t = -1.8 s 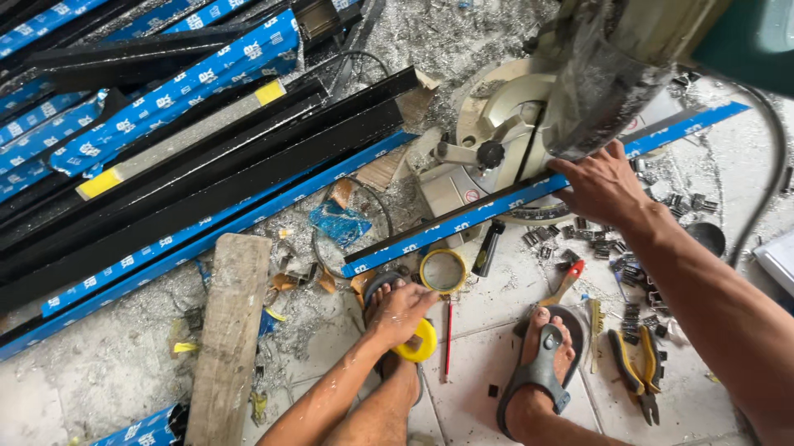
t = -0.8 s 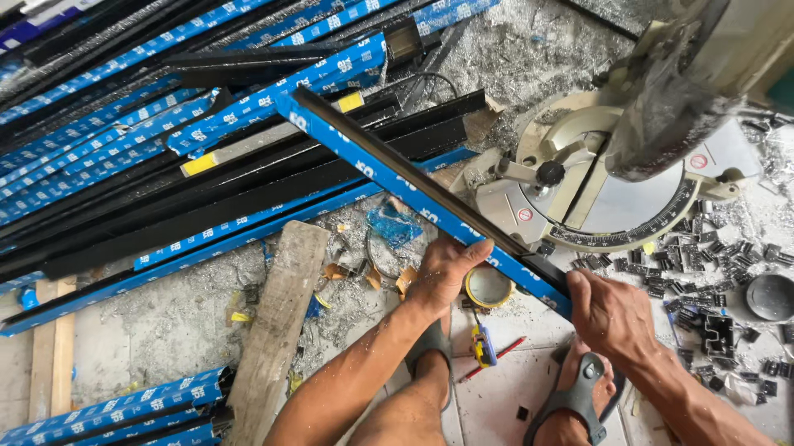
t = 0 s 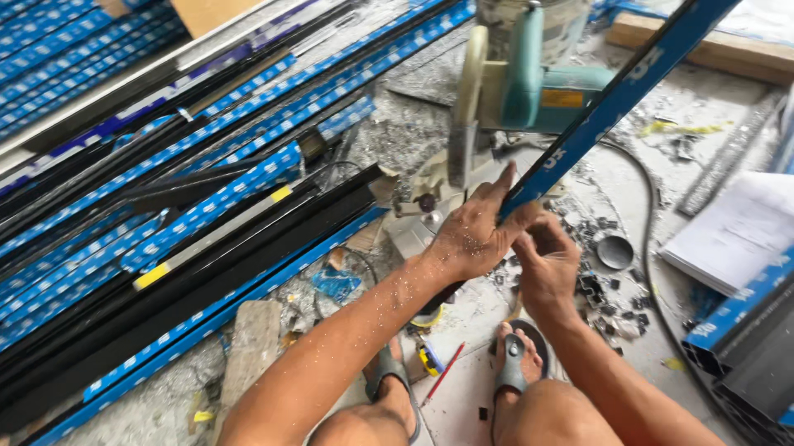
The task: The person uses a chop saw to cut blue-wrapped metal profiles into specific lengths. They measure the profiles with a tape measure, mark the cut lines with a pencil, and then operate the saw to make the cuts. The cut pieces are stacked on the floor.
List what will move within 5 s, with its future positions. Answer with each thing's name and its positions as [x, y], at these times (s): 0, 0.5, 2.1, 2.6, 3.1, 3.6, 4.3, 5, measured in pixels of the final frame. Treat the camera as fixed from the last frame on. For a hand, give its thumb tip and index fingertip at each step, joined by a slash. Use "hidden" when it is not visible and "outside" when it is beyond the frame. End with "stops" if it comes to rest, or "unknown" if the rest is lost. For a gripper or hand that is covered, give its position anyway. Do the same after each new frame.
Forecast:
blue-wrapped black metal profile: [583, 134] [479, 259] [350, 260] stops
tape measure: [429, 359] [429, 359] [439, 348] [470, 298] [498, 251] [524, 209] [529, 208] [530, 209]
left hand: [532, 213]/[515, 176] [467, 303]/[484, 252] [417, 324]/[419, 326] [236, 336]/[224, 330] [227, 344]/[214, 348] [210, 366]/[200, 369] stops
right hand: [508, 227]/[510, 233] [480, 274]/[487, 292] [404, 320]/[410, 338] unknown

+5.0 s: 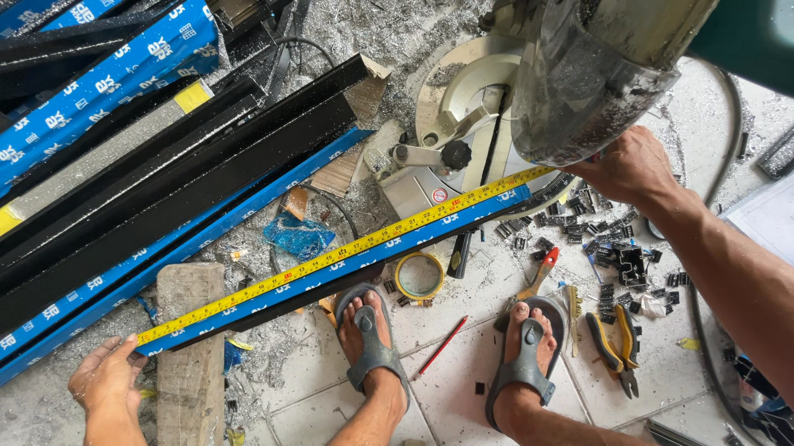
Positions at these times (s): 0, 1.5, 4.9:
left hand: [138, 337]/[125, 343] [138, 337]/[126, 344] [370, 283]/[345, 258]

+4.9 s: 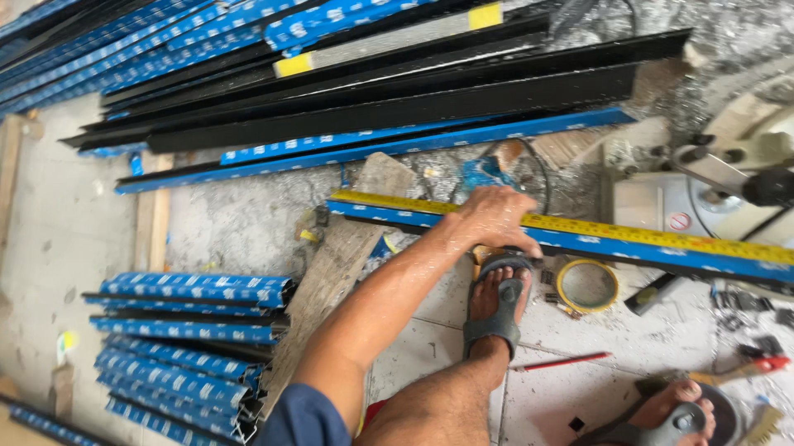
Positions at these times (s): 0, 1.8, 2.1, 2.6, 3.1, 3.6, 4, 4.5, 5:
left hand: [539, 257]/[522, 223] [617, 222]/[592, 224] [652, 236]/[612, 225] [673, 228]/[636, 226] stops

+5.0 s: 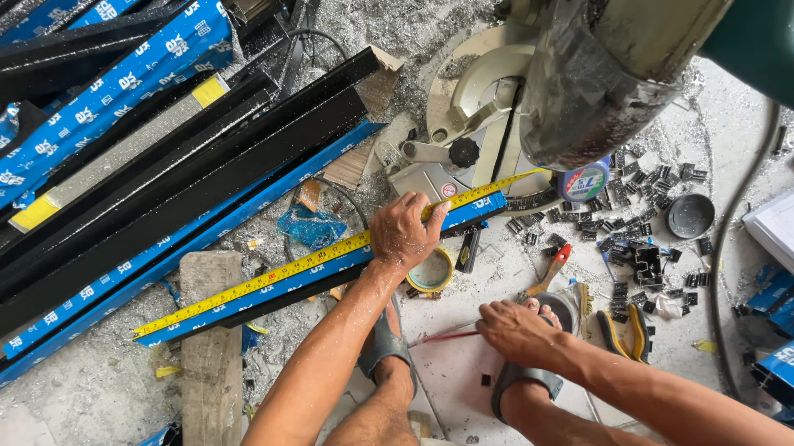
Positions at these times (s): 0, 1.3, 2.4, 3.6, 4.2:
red pencil: [453, 334] [541, 217] [543, 217] [568, 213] [570, 216]
right hand: [491, 335]/[492, 333] [500, 203]/[497, 196] [501, 206]/[498, 199] [556, 187]/[558, 160] [550, 183]/[556, 169]

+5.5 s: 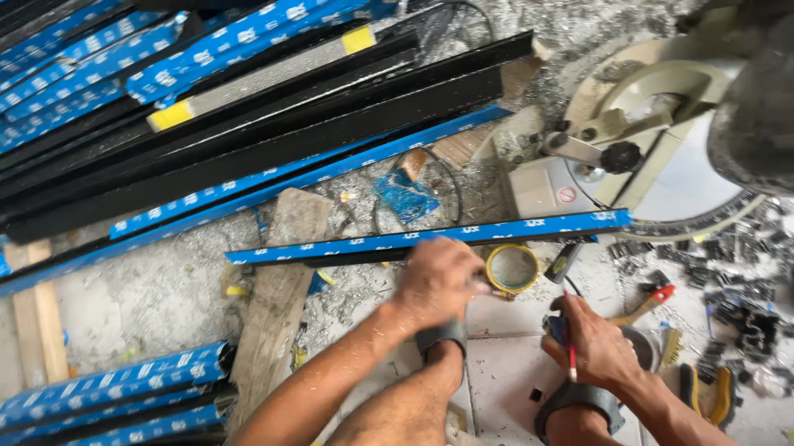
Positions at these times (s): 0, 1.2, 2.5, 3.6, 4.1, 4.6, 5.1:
blue-wrapped black metal profile: [428, 240] [507, 271] [466, 237] [432, 211] [428, 220] [419, 220] [419, 220]
red pencil: [572, 353] [471, 315] stops
chop saw with green handle: [732, 124] [732, 124] [732, 124] hidden outside [791, 136] [783, 136]
left hand: [482, 286]/[477, 267] [521, 298]/[492, 266] [497, 246]/[457, 242] [545, 189]/[518, 156] [543, 199]/[516, 156] [547, 196]/[518, 167] [545, 195]/[518, 156]
right hand: [547, 346]/[555, 315] [622, 245]/[604, 255] [613, 270]/[607, 260] unknown

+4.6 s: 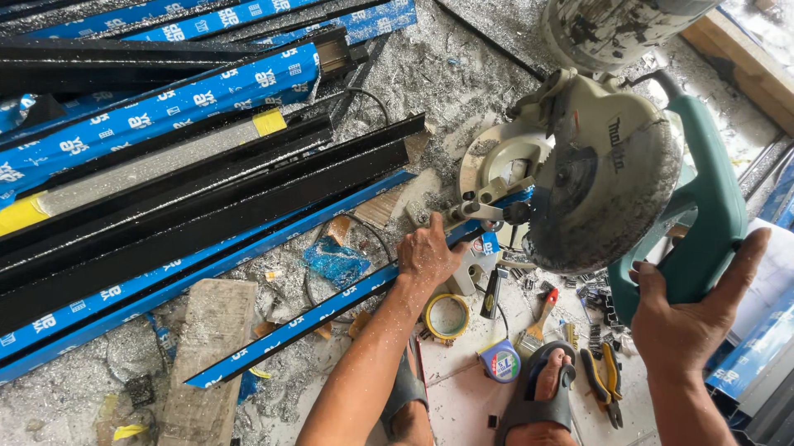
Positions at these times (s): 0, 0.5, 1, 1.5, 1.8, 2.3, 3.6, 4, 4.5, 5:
chop saw with green handle: [602, 180] [599, 180] [602, 181] [626, 171] [650, 142] [649, 145] [648, 141] [652, 155] [609, 180] [599, 178]
right hand: [645, 262]/[765, 235] [642, 262]/[758, 239] [645, 263]/[761, 239] [704, 241]/outside [786, 145]/outside [537, 255]/[528, 237] outside [784, 186]/outside [659, 285]/[769, 245] [645, 281]/[747, 257]

